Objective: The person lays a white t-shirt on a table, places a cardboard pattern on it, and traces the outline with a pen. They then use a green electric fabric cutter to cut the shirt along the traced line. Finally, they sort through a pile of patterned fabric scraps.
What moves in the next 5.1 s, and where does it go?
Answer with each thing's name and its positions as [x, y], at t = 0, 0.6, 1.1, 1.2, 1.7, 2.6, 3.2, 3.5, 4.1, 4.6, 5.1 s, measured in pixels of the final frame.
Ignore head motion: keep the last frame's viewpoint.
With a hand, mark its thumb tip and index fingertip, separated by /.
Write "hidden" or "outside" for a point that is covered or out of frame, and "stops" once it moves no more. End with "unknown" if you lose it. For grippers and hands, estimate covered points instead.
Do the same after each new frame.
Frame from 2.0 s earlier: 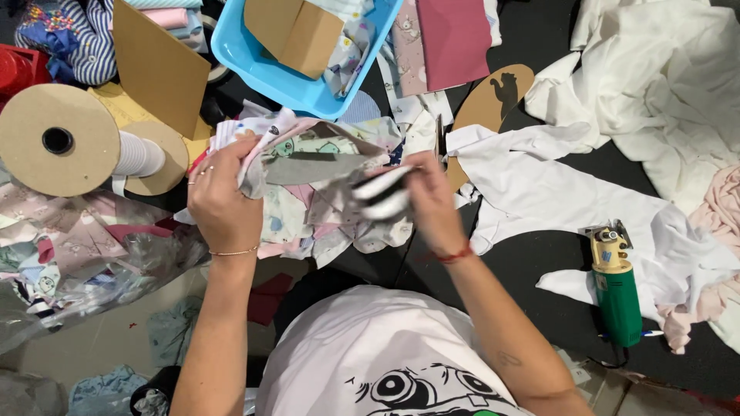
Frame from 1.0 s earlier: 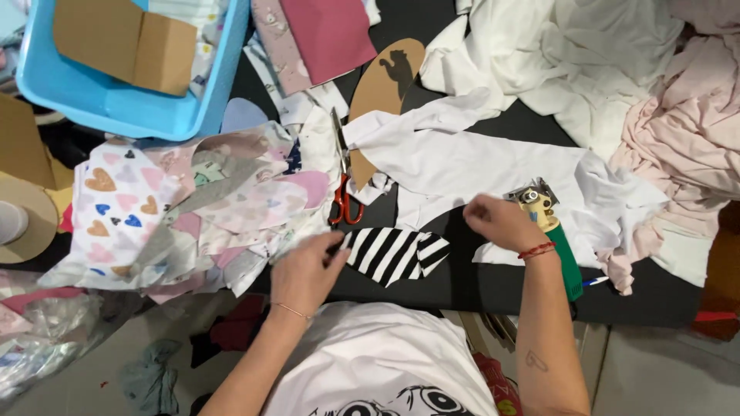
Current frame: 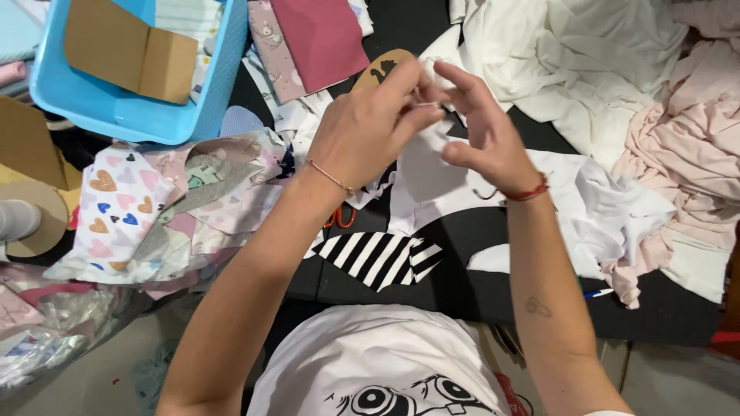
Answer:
small white cut fabric piece: [428, 133] [421, 211] [349, 253] [345, 255] [387, 271] [414, 198] [417, 245] [389, 258] [387, 258] [395, 264] [391, 284]
left hand: [443, 110]/[422, 101] [425, 184]/[428, 180] [285, 221]/[289, 213] [294, 235]/[293, 226] [369, 294]/[382, 260] [415, 196]/[412, 178] [363, 231]/[365, 224] [324, 249]/[335, 251] [331, 256]/[323, 241] [333, 259]/[330, 253] [329, 261]/[326, 250]
right hand: [445, 150]/[439, 73] [405, 225]/[412, 198] [371, 258]/[373, 256] [370, 265]/[373, 255] [404, 308]/[376, 222] [428, 211]/[438, 193] [442, 261]/[444, 246] [423, 299]/[418, 279] [430, 254]/[442, 252] [441, 279]/[455, 271] [434, 307]/[436, 298]

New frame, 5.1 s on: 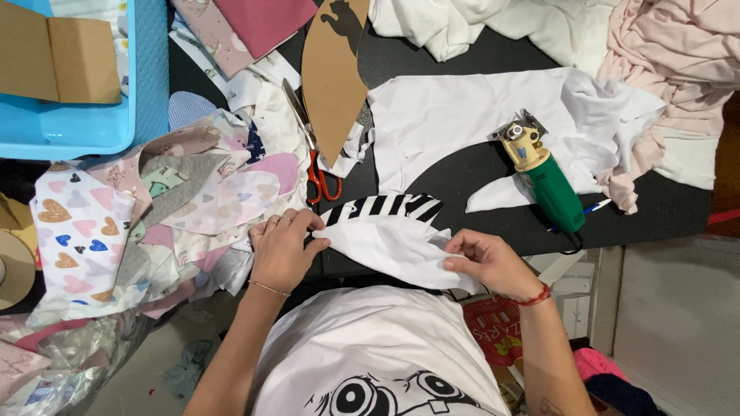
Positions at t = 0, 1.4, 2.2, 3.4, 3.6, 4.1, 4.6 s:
black-and-white striped fabric piece: [382, 208] [367, 214] [173, 409] outside hidden hidden hidden
small white cut fabric piece: [393, 250] [379, 244] [270, 308] [98, 301] [65, 287] outside outside
left hand: [324, 241]/[318, 231] [341, 249]/[328, 233] [232, 329]/[189, 334] outside [64, 374]/[55, 356] outside outside
right hand: [441, 262]/[441, 253] [387, 191]/[392, 190] [301, 312]/[302, 299] [96, 282]/[105, 253] [66, 226]/[71, 172] outside outside

